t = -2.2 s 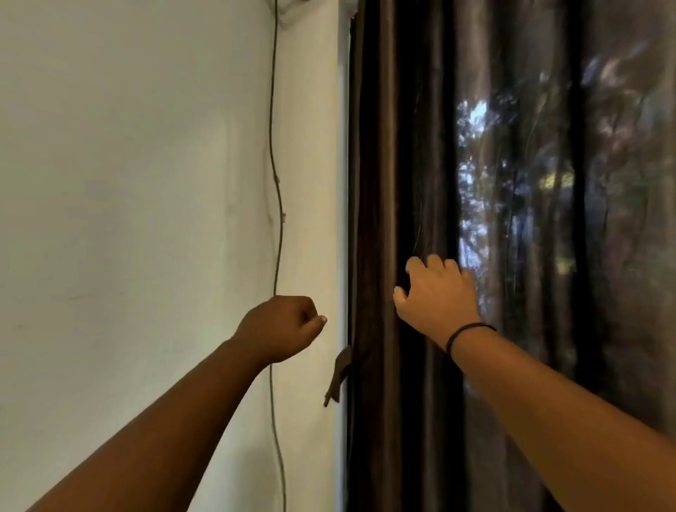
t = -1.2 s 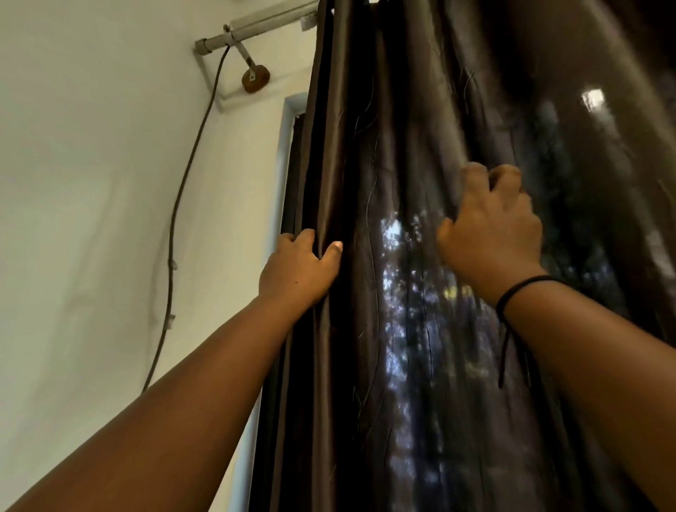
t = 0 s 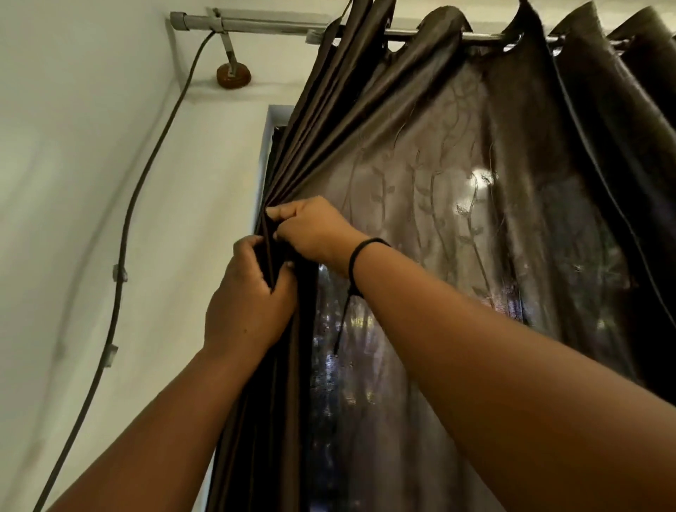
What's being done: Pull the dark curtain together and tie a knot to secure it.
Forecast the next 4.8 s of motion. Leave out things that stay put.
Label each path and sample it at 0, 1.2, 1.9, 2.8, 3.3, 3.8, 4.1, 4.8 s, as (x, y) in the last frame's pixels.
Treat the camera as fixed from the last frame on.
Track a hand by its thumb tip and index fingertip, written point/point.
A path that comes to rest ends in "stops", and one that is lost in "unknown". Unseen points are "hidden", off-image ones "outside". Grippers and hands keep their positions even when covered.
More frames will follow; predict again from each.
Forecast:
dark brown curtain panel: (401, 232) (550, 277) (515, 294) (422, 250) (468, 277) (400, 298) (324, 300) (439, 459)
left hand: (295, 261)/(265, 238) (556, 270)/(568, 278) (514, 277)/(493, 256) (376, 239)/(349, 251) (432, 265)/(400, 223) (391, 279)/(387, 291) (306, 260)/(304, 263) (439, 401)/(426, 378)
right hand: (283, 230)/(265, 217) (556, 237)/(541, 228) (509, 266)/(517, 266) (368, 294)/(356, 282) (520, 271)/(538, 223) (397, 252)/(387, 254) (323, 227)/(317, 230) (395, 364)/(409, 358)

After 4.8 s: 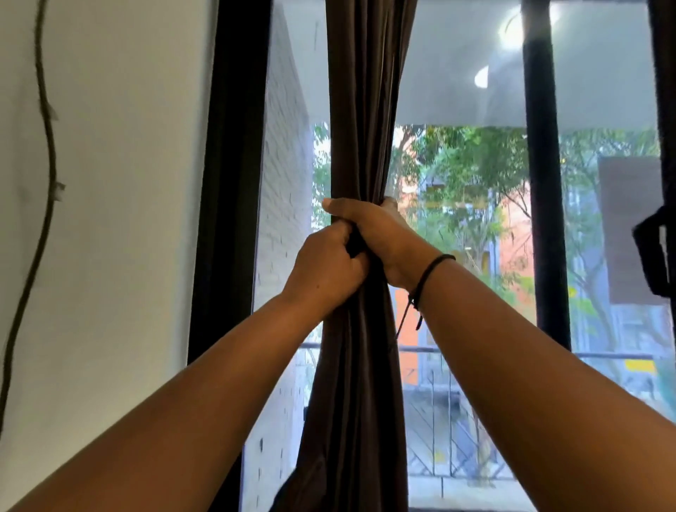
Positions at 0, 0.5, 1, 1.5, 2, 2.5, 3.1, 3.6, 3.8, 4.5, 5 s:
dark brown curtain panel: (364, 290) (340, 432) (336, 399) (364, 407) (362, 401) (370, 399) (362, 406) (327, 394) (332, 395) (375, 402) (326, 411)
brown fabric tieback strap: (304, 486) (304, 486) (304, 486) (359, 490) (388, 461) (391, 472) (368, 468) (358, 477) (364, 466) (382, 478) (358, 509)
left hand: (368, 241)/(364, 225) (342, 391)/(353, 376) outside/(292, 426) outside/(351, 459) (337, 470)/(355, 459) (343, 449)/(349, 451) (377, 500)/(390, 501) (306, 441)/(352, 465) (322, 446)/(356, 498) (349, 442)/(352, 439) (360, 464)/(355, 466)
right hand: (323, 204)/(351, 207) (332, 347)/(329, 346) (332, 414)/(332, 413) (365, 501)/(370, 457) (414, 474)/(427, 428) (422, 435)/(413, 444) (383, 478)/(360, 465) outside/(365, 482) (421, 461)/(403, 446) (386, 466)/(398, 474) outside/(336, 480)

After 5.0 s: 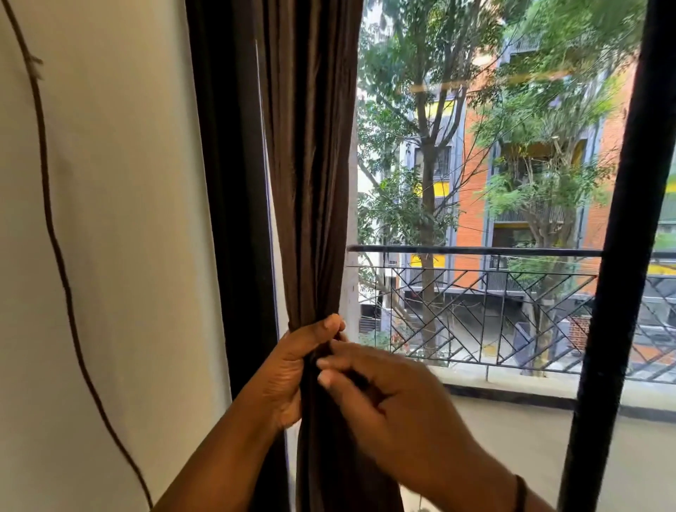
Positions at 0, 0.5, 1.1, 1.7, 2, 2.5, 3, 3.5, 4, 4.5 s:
dark brown curtain panel: (315, 280) (316, 286) (307, 281) (320, 288) (324, 290) (314, 291) (333, 279) (324, 276) (329, 274) (322, 275)
brown fabric tieback strap: (319, 357) (338, 371) (346, 333) (329, 357) (329, 364) (329, 362) (328, 330) (323, 330) (332, 345) (329, 343)
left hand: (344, 326)/(348, 331) (347, 319)/(350, 335) (319, 305)/(334, 314) (332, 310)/(329, 296) (377, 396)/(320, 324) (323, 338)/(294, 318) (328, 335)/(328, 331) (338, 383)/(342, 358) (326, 324)/(334, 329) (330, 337)/(314, 328)
right hand: (322, 378)/(315, 336) (314, 392)/(348, 325) (395, 330)/(379, 316) (327, 345)/(328, 340) (337, 338)/(344, 345) (328, 366)/(333, 362) (318, 329)/(307, 336) (312, 341)/(300, 337) (336, 353)/(322, 338) (330, 404)/(316, 374)

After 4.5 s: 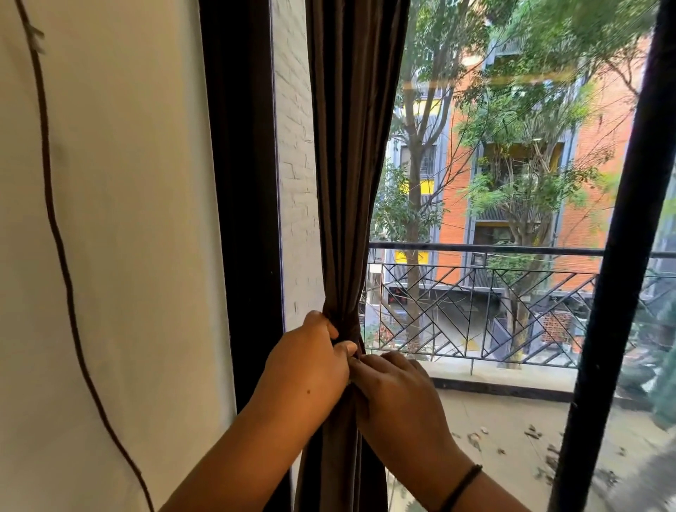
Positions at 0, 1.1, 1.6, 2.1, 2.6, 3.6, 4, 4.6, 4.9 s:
dark brown curtain panel: (343, 269) (337, 279) (341, 279) (348, 276) (342, 274) (342, 292) stops
brown fabric tieback strap: (349, 338) (350, 358) (338, 330) (343, 331) (340, 322) (356, 336) (342, 345) (346, 337) (330, 335)
left hand: (352, 332)/(334, 323) (347, 343)/(350, 343) (340, 341)/(352, 338) (351, 338)/(346, 327) (350, 317)/(344, 329) (346, 322)/(349, 323) (310, 309)/(321, 308) (310, 306)/(316, 312) (320, 406)/(306, 372)
right hand: (354, 399)/(338, 370) (376, 373)/(365, 364) (346, 327)/(339, 319) (356, 341)/(344, 331) (352, 365)/(348, 309) (354, 340)/(358, 350) (368, 369)/(377, 385) (382, 405)/(394, 421) (371, 403)/(377, 426)

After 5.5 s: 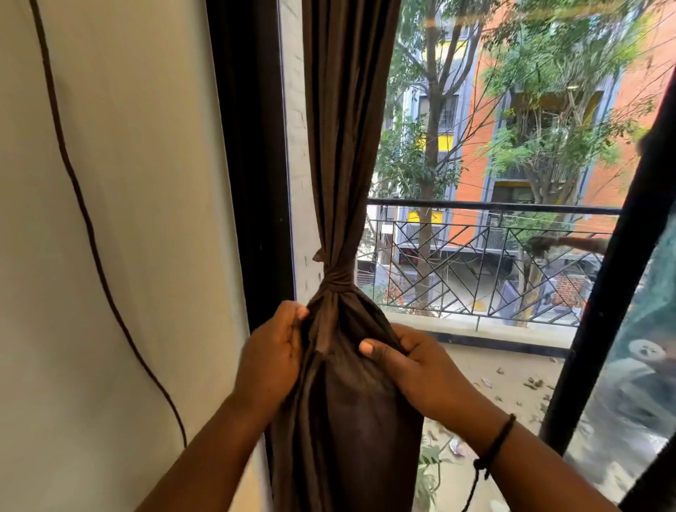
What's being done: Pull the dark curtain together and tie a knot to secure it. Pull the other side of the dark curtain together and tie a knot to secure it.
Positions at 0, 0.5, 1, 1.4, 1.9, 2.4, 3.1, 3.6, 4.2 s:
dark brown curtain panel: (340, 301) (387, 311) (390, 332) (352, 339) (286, 362) (298, 391) (372, 418) hidden hidden
dark brown curtain panel: (657, 488) (657, 488) (657, 488) (657, 488) (657, 488) (657, 488) (657, 488) (657, 488) outside
left hand: (303, 314)/(307, 321) (384, 384)/(361, 371) (328, 353)/(341, 361) (265, 344)/(269, 340) (246, 398)/(230, 412) (206, 436)/(202, 429) outside outside unknown
right hand: (358, 341)/(357, 348) (390, 327)/(371, 336) (376, 391)/(366, 380) (433, 341)/(422, 335) (332, 427)/(338, 409) (410, 479)/(407, 468) outside outside outside

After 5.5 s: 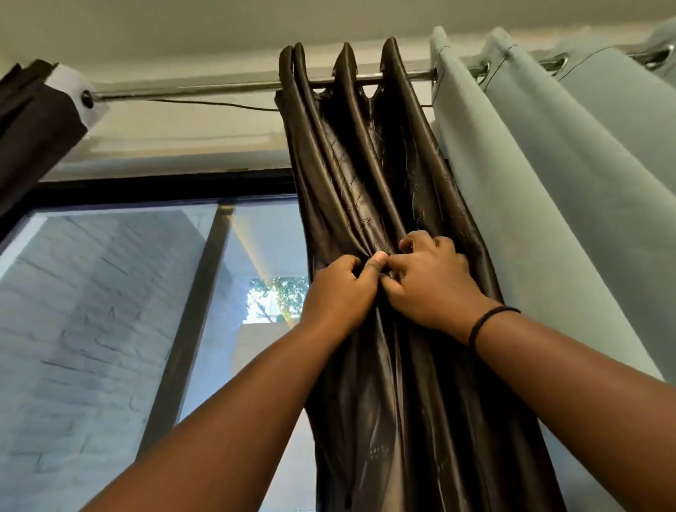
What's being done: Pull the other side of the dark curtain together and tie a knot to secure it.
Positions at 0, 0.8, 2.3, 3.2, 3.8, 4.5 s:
dark brown curtain panel: (401, 317) (284, 305) (420, 296) (299, 314) (214, 338) (249, 396)
left hand: (382, 249)/(370, 274) (222, 270)/(214, 235) (410, 270)/(410, 266) (273, 317)/(276, 301) (202, 362)/(213, 344) (157, 413)/(134, 396)
right hand: (380, 274)/(379, 265) (208, 229)/(214, 232) (429, 244)/(423, 246) (267, 269)/(267, 271) (198, 315)/(206, 312) (241, 420)/(239, 389)

